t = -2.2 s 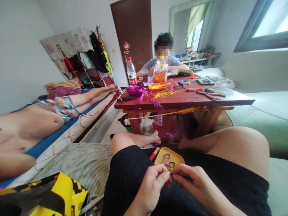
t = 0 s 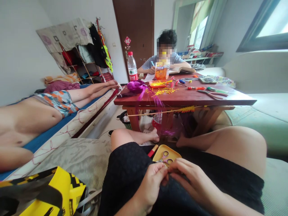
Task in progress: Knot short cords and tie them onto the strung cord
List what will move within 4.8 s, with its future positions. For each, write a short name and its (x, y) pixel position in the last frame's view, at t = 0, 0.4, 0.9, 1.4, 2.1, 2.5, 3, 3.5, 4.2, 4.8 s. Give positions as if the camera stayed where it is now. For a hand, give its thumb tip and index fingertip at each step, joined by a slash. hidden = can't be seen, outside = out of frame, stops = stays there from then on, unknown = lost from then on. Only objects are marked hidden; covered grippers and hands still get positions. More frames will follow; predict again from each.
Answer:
short yellow cord: (168, 167) hidden hidden hidden (167, 165) (168, 165) (169, 165) (169, 164) (171, 169) (160, 160)
left hand: (170, 165)/(167, 180) (172, 168)/(167, 180) (171, 176)/(171, 188) (171, 167)/(167, 179) (168, 167)/(165, 180) (167, 163)/(166, 177) (168, 163)/(165, 175) (171, 163)/(171, 176) (171, 165)/(169, 177) (161, 154)/(159, 165)
right hand: (170, 172)/(170, 178) (173, 175)/(169, 180) (170, 176)/(173, 182) (175, 178)/(170, 181) (168, 171)/(172, 177) (169, 168)/(168, 174) (169, 169)/(170, 177) (171, 169)/(172, 176) (173, 166)/(177, 176) (169, 163)/(171, 164)

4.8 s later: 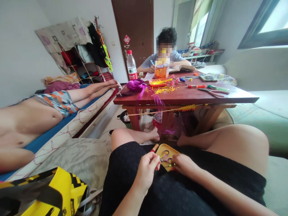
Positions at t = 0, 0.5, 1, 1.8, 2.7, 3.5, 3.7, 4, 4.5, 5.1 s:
red thread spool with tan core: (154, 149) (154, 149) (154, 149) (154, 149) (154, 149) (175, 173) (163, 161) (181, 193) (178, 191) (174, 189)
green-handled needle tool: (172, 164) (176, 155) (179, 167) (172, 168) (179, 159) (190, 152) (194, 154) (183, 154) (179, 190) (184, 191)
short yellow cord: (160, 160) (160, 160) (168, 163) (161, 161) hidden hidden hidden hidden hidden hidden
left hand: (162, 154)/(159, 165) (161, 156)/(160, 166) (170, 162)/(174, 171) (161, 162)/(164, 167) (159, 157)/(161, 155) (182, 190)/(181, 176) (184, 180)/(179, 167) (198, 203)/(190, 196) (186, 199)/(182, 211) (174, 182)/(178, 192)
right hand: (170, 162)/(171, 163) (177, 160)/(173, 159) (173, 164)/(168, 167) (176, 171)/(167, 171) (178, 158)/(175, 163) (188, 152)/(186, 162) (189, 158)/(188, 171) (183, 158)/(186, 173) (176, 189)/(186, 200) (183, 191)/(189, 202)

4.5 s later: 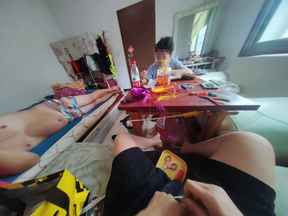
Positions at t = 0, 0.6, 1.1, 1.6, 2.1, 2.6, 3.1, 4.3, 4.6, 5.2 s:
red thread spool with tan core: (182, 197) (178, 195) outside outside outside (173, 202) hidden (165, 193) (151, 161) (153, 158)
green-handled needle tool: (182, 197) (192, 195) (180, 195) (184, 191) (186, 188) (189, 185) (180, 195) (220, 168) (239, 159) (227, 156)
left hand: (190, 207)/outside (177, 187)/(181, 198) outside outside outside (178, 183)/(177, 189) outside (170, 173)/(176, 171) (147, 148)/(149, 150) (155, 143)/(155, 141)
right hand: (179, 195)/(190, 207) (186, 197)/(193, 209) (175, 196)/(187, 207) (177, 185)/(187, 201) (176, 176)/(185, 190) (183, 183)/(190, 195) (173, 192)/(186, 204) (212, 157)/(213, 173) (229, 145)/(229, 159) (222, 145)/(224, 160)

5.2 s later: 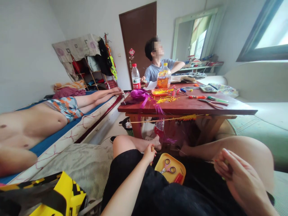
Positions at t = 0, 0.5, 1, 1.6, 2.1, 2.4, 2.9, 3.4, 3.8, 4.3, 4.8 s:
small pink-handled scissors: (168, 168) (168, 168) (168, 168) (168, 168) (168, 168) (168, 168) (168, 168) (167, 164) (183, 165) (180, 183) (177, 183)
green-handled needle tool: (225, 161) (194, 153) (183, 164) (175, 172) stops
short yellow cord: hidden (183, 164) (162, 159) (165, 164) (169, 169) (167, 170) (164, 173) (160, 173) (162, 174) (164, 170) (166, 172)
left hand: (154, 145)/(154, 144) (155, 149)/(157, 146) (164, 157)/(159, 163) (171, 165)/(172, 186) (169, 166)/(169, 176) (167, 164)/(166, 176) (161, 162)/(162, 172) (158, 160)/(158, 168) (159, 160)/(159, 169) (161, 162)/(161, 170) (164, 165)/(163, 172)
right hand: (221, 149)/(223, 164) (187, 151)/(190, 163) unknown

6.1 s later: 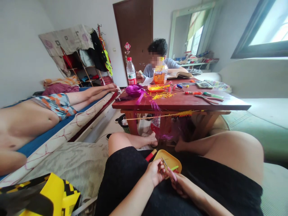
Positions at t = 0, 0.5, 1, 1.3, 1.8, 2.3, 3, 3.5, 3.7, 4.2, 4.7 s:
small pink-handled scissors: (170, 171) (170, 171) (172, 169) (170, 161) (171, 164) stops
red lighter: (174, 176) (174, 176) (174, 176) (174, 176) (171, 174) (182, 168) (174, 170) (179, 177) stops
short yellow cord: (163, 164) hidden hidden hidden hidden (163, 169) (163, 169) (166, 170) stops
right hand: (166, 169)/(172, 182) (166, 169)/(172, 182) (169, 164)/(174, 178) (170, 159)/(170, 155) (164, 177)/(163, 173) (179, 171)/(172, 162) (175, 175)/(169, 169) (172, 164)/(171, 183) (172, 164)/(173, 181) stops

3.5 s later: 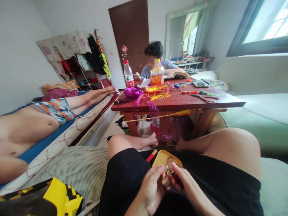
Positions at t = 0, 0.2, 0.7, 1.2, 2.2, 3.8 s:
left hand: (165, 165)/(164, 175) (166, 167)/(165, 177) (166, 166)/(166, 176) (166, 166)/(166, 176) (166, 165)/(166, 177) (151, 160)/(157, 170)
right hand: (172, 163)/(171, 182) (172, 164)/(173, 180) (172, 164)/(173, 180) (172, 164)/(173, 181) (172, 164)/(171, 180) (163, 167)/(166, 172)

